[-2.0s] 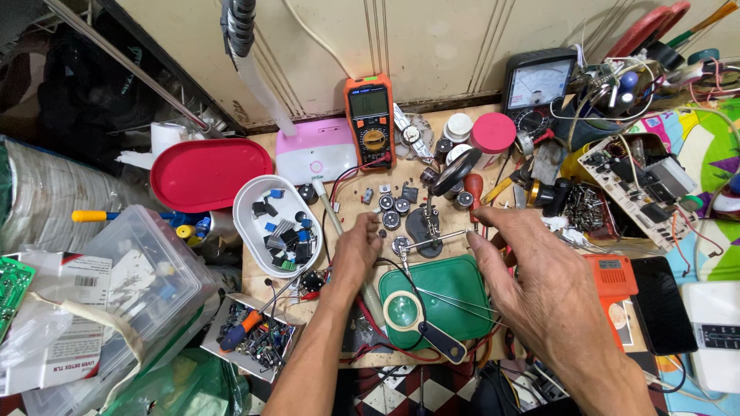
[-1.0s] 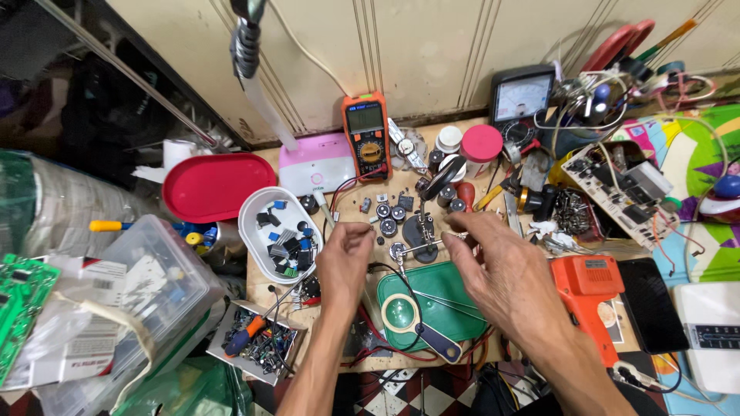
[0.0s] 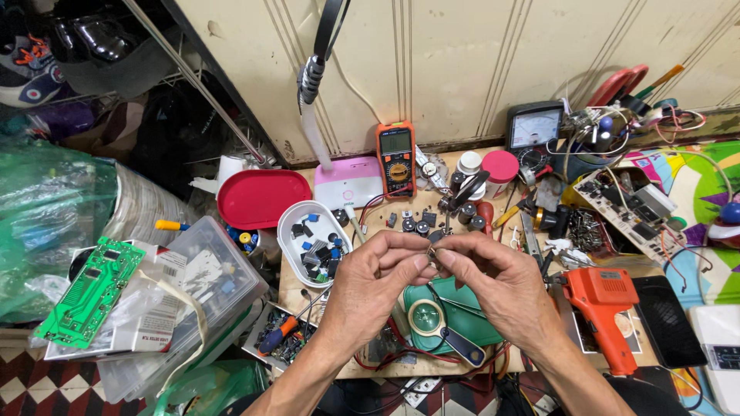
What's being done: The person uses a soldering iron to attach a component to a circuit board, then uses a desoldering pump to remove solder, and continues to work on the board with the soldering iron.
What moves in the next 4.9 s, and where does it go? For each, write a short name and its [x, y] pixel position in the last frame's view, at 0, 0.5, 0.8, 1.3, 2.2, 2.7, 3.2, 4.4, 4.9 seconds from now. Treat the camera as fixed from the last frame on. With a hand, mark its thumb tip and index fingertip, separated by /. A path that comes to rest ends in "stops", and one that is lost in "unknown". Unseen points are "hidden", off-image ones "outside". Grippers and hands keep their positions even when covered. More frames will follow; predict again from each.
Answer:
right hand: [443, 260]/[436, 250] [434, 265]/[428, 250] [433, 267]/[429, 253] [438, 261]/[431, 255] [437, 263]/[427, 261] [434, 265]/[427, 259] [435, 261]/[426, 261] [438, 263]/[428, 265] [436, 266]/[428, 266]

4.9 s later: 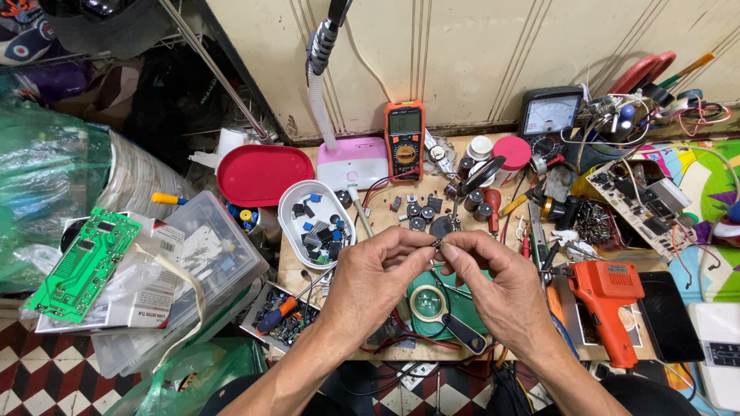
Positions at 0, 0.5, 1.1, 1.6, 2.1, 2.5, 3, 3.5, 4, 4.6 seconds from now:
small electronic component: [437, 244] [436, 245] [435, 246] [435, 246] [436, 245] [433, 247] [454, 253] hidden hidden hidden
left hand: [432, 255]/[436, 242] [431, 255]/[436, 243] [431, 258]/[433, 243] [431, 258]/[433, 243] [429, 257]/[433, 243] [427, 254]/[434, 243] [442, 274]/[447, 249] [453, 332]/[459, 314] [408, 303]/[405, 303] [443, 269]/[434, 286]
right hand: [449, 253]/[439, 253] [445, 256]/[437, 249] [443, 258]/[437, 245] [443, 257]/[437, 246] [444, 257]/[436, 247] [441, 260]/[436, 248] [465, 247]/[461, 245] [476, 313]/[471, 315] [463, 307]/[459, 310] [463, 293]/[458, 297]

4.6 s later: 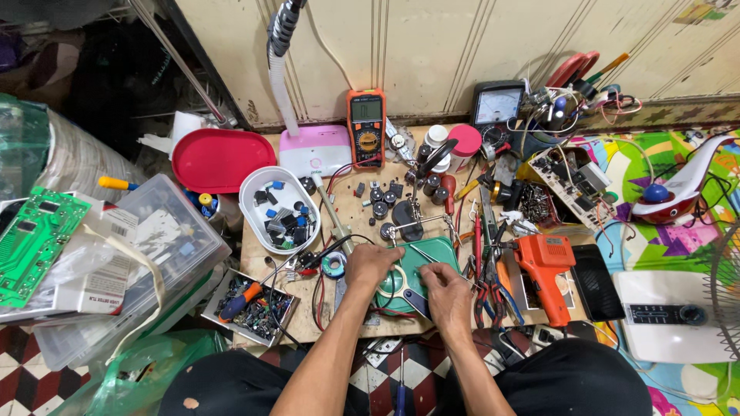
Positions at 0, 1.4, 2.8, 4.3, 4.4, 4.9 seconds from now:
left hand: [404, 249]/[396, 265] [394, 252]/[392, 255] stops
right hand: [422, 269]/[418, 273] [411, 267]/[408, 267] [406, 266]/[404, 264] stops

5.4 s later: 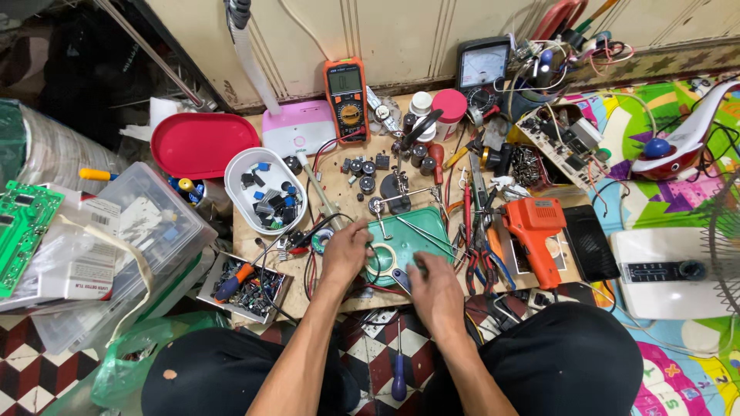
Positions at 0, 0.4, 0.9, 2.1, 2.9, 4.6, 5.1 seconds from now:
handheld magnifying glass with dark blue handle: [392, 270] [397, 272] [392, 286] [312, 300] [314, 292] stops
left hand: [366, 232]/[367, 226] [347, 264]/[347, 255] [371, 274]/[365, 262] [320, 302]/[316, 297] [271, 300]/[275, 284] unknown
right hand: [407, 269]/[412, 257] [403, 292]/[408, 277] [397, 287]/[407, 276] [541, 361]/[539, 336] [509, 278]/[501, 258] [349, 229]/[353, 221] [332, 222]/[345, 211]

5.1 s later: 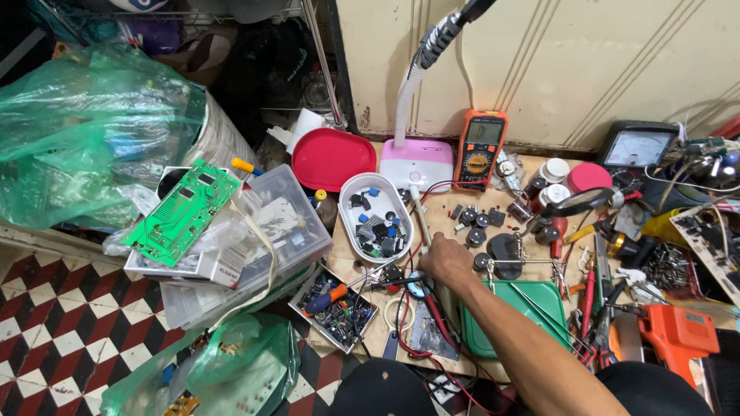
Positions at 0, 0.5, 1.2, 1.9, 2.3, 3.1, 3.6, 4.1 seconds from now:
beige desoldering pump with white cap: [429, 251] [570, 273] [463, 395] outside outside outside outside outside
right hand: [423, 259]/[436, 252] [510, 275]/[542, 255] outside outside outside outside outside outside/[527, 407]

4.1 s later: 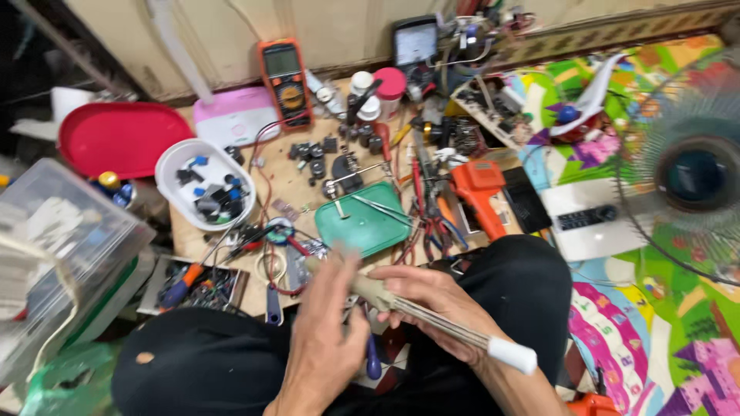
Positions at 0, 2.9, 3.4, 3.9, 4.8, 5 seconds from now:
beige desoldering pump with white cap: [405, 305] [121, 287] [145, 239] [213, 202] [233, 204] [227, 204]
orange soldering gun: [478, 190] [489, 256] [485, 220] [430, 253] stops
left hand: [357, 310]/[356, 251] [34, 264]/[28, 265] [208, 209]/[208, 213] [252, 174]/[261, 178] [269, 177]/[278, 185] [263, 178]/[273, 185]
right hand: [386, 286]/[366, 278] [482, 273]/[489, 270] [456, 271]/[463, 268] [445, 281]/[451, 272] [416, 268]/[422, 249] [409, 264]/[414, 243]

